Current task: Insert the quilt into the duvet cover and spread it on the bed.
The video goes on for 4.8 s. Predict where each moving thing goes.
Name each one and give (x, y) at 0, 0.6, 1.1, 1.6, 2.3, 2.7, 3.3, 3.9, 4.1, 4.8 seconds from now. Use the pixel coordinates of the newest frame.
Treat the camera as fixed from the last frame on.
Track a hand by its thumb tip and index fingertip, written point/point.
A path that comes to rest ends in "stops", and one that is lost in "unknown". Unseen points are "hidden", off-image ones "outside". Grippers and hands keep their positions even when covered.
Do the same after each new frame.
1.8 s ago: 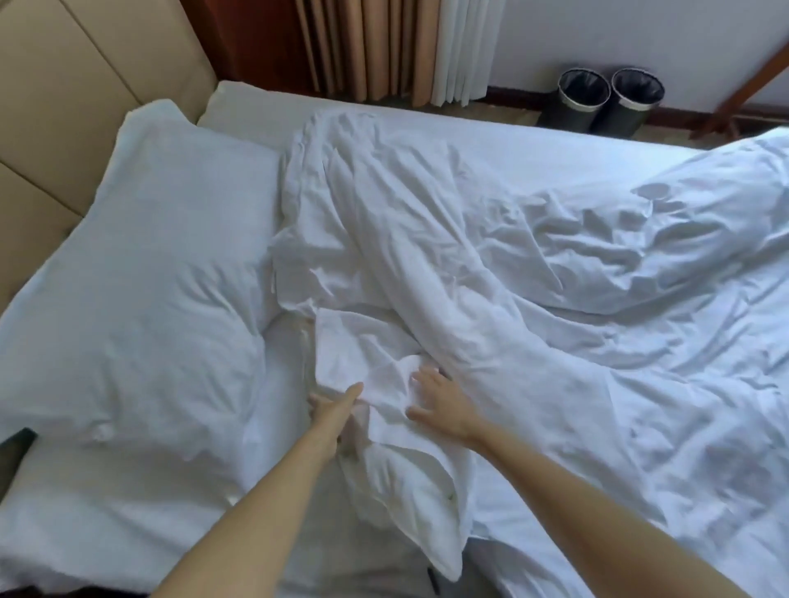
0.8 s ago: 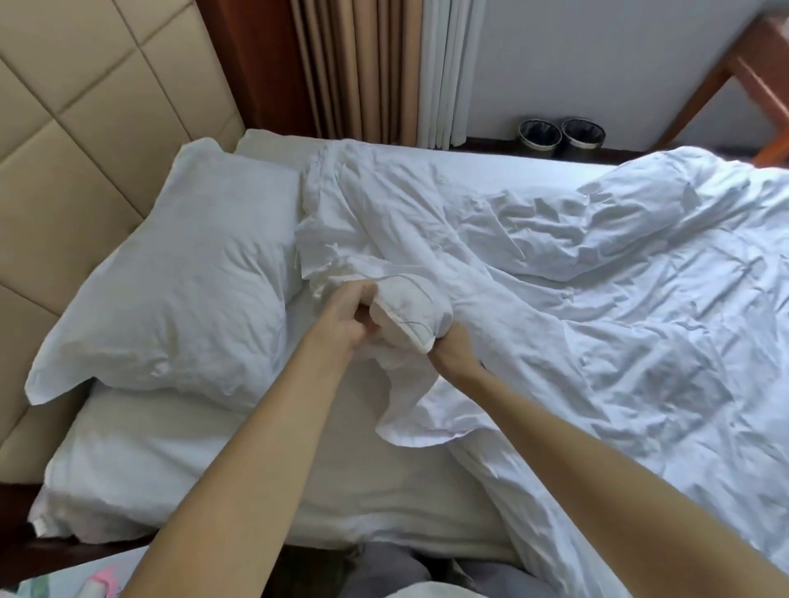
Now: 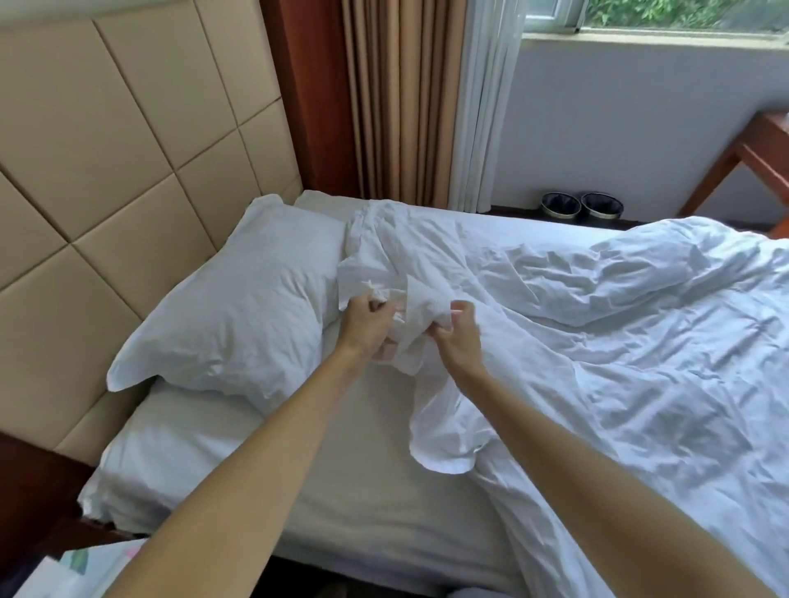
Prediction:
white quilt in duvet cover: (592, 364) (528, 373) (489, 375) (473, 372) (188, 320) (225, 358) (321, 339) (383, 287) (388, 284) (426, 309)
left hand: (389, 302)/(392, 301) (301, 326)/(307, 318) (247, 370)/(268, 367) (238, 372)/(236, 369) outside outside (124, 352)/(127, 355) (252, 276)/(225, 269) (263, 272)/(244, 266) (330, 290)/(339, 292)
right hand: (425, 327)/(435, 317) (341, 360)/(339, 349) (276, 383)/(276, 362) (292, 423)/(324, 370) outside (53, 415)/(81, 413) (182, 370)/(183, 378) (300, 283)/(297, 283) (296, 272)/(291, 275) (354, 286)/(352, 283)

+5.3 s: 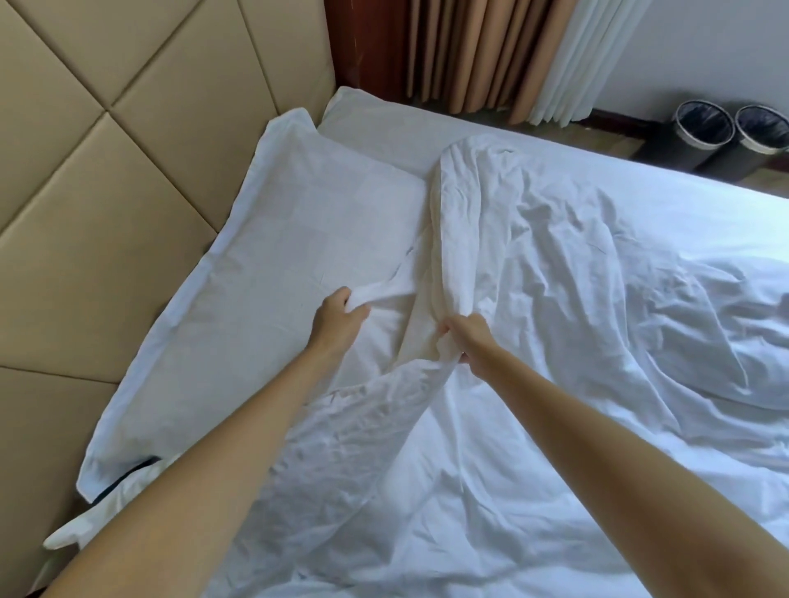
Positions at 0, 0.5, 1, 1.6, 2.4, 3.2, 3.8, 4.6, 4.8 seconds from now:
white quilt in duvet cover: (586, 395) (569, 403) (501, 462) (340, 449) (268, 502) (283, 490) (370, 421) (517, 323) (530, 349)
left hand: (366, 307)/(350, 310) (386, 466)/(382, 395) (193, 425)/(160, 445) (42, 395)/(24, 397) outside outside (120, 399)/(123, 381) (400, 247)/(406, 239) (419, 304)/(419, 309)
right hand: (444, 328)/(447, 323) (418, 337)/(414, 332) (316, 352)/(310, 344) (170, 295)/(148, 285) (134, 362)/(124, 351) (146, 375)/(122, 382) (216, 306)/(204, 310) (417, 186)/(444, 203) (454, 243)/(476, 234)

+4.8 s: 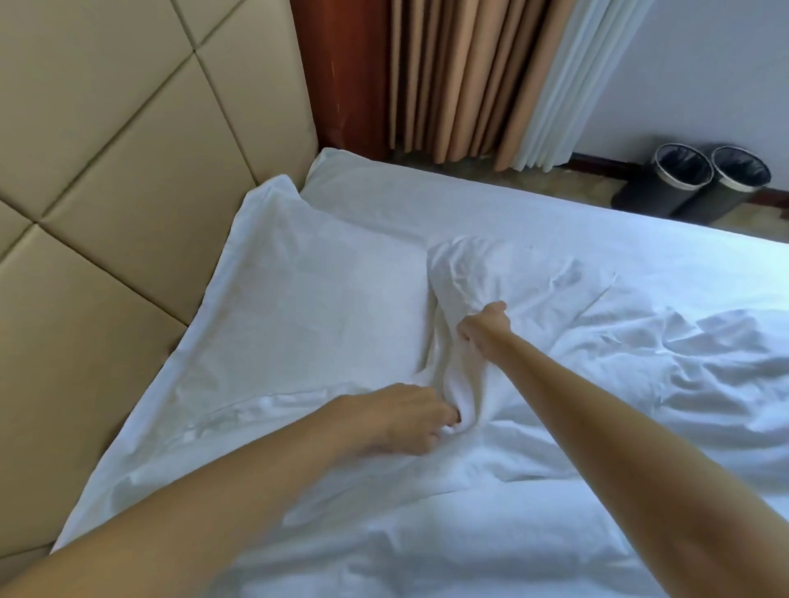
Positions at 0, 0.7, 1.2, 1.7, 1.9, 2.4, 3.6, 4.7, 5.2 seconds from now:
white quilt in duvet cover: (561, 450) (690, 504) (722, 519) outside outside outside outside (611, 201) (560, 274)
left hand: (434, 428)/(434, 431) (472, 346)/(468, 342) (510, 349)/(513, 330) (554, 421)/(537, 463) (574, 409)/(550, 438) (689, 452)/(653, 391) (631, 567)/(651, 569) outside (367, 225)/(350, 214)
right hand: (464, 330)/(486, 315) (514, 331)/(494, 338) (564, 341)/(546, 340) (617, 433)/(603, 401) (624, 444)/(591, 439) (682, 410)/(647, 423) outside outside (429, 215)/(425, 207)

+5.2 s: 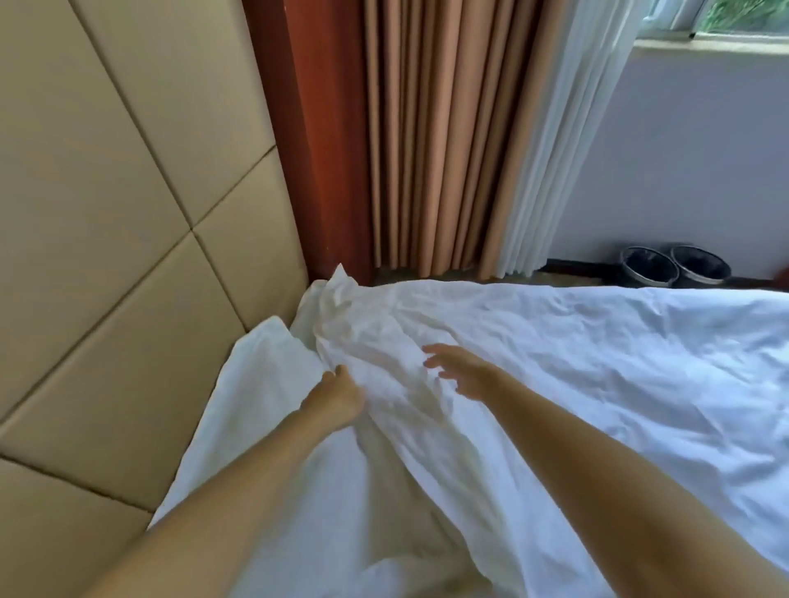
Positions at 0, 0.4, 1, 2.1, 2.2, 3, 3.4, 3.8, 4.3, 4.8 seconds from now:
white quilt in duvet cover: (579, 425) (630, 565) outside outside outside outside outside outside outside outside
left hand: (363, 382)/(344, 367) (470, 586)/outside (271, 592)/(277, 582) outside outside outside outside unknown
right hand: (427, 363)/(421, 351) (409, 485)/(449, 483) (363, 482)/(355, 493) outside outside outside outside outside outside outside

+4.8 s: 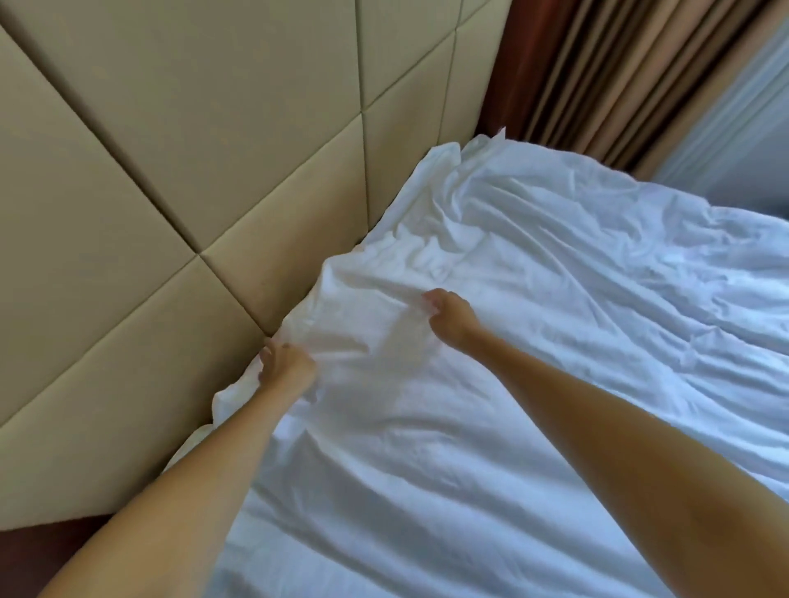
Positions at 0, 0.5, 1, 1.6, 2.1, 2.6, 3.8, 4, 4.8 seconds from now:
white quilt in duvet cover: (530, 370) (572, 298) (585, 291) (582, 309) (576, 273) (566, 272) (550, 291) (576, 306) (622, 433)
left hand: (304, 364)/(289, 349) (467, 188)/(462, 156) (525, 245)/(520, 239) (514, 231)/(508, 221) (461, 145)/(467, 152) (469, 164)/(439, 162) (389, 211)/(392, 196) (395, 223)/(403, 199) (371, 374)/(372, 337)
right hand: (441, 317)/(425, 298) (551, 186)/(563, 147) (497, 198)/(529, 195) (557, 213)/(554, 215) (560, 114)/(552, 115) (501, 168)/(494, 174) (499, 187)/(493, 195) (511, 212)/(506, 184) (483, 450)/(472, 434)

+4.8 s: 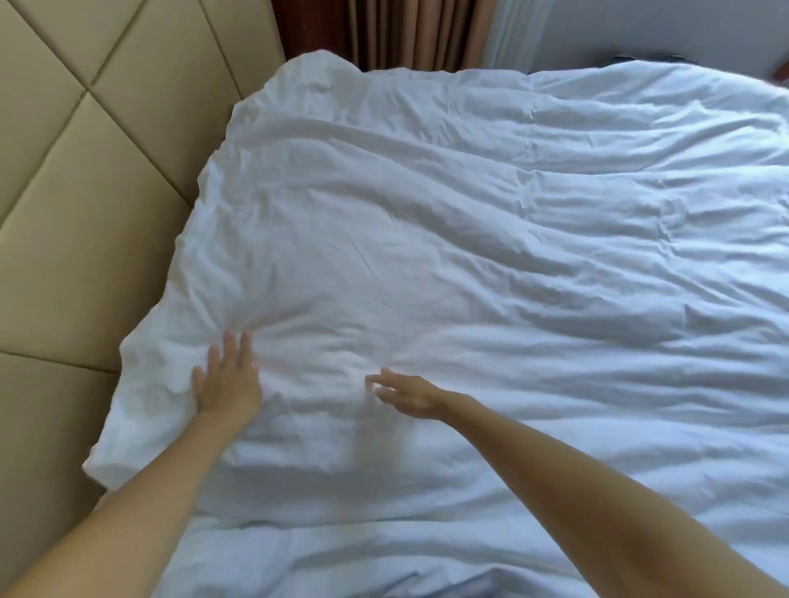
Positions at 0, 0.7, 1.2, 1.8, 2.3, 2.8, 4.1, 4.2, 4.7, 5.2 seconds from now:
white quilt in duvet cover: (493, 314) (480, 242) (426, 170) (427, 186) (430, 193) (463, 192) (517, 210) (511, 196) (466, 170) (469, 182)
left hand: (251, 368)/(238, 332) (277, 175)/(274, 176) (300, 76)/(266, 46) (357, 145)/(346, 156) (352, 98)/(352, 118) (412, 108)/(427, 101) (400, 134)/(397, 120) (384, 93)/(376, 91) (314, 115)/(316, 124) (317, 119)/(329, 124)
right hand: (379, 387)/(371, 375) (392, 199)/(381, 193) (326, 150)/(322, 138) (390, 74)/(404, 73) (359, 142)/(351, 139) (417, 67)/(439, 77) (491, 124)/(483, 128) (476, 97)/(469, 99) (400, 32)/(386, 53) (369, 114)/(373, 124)

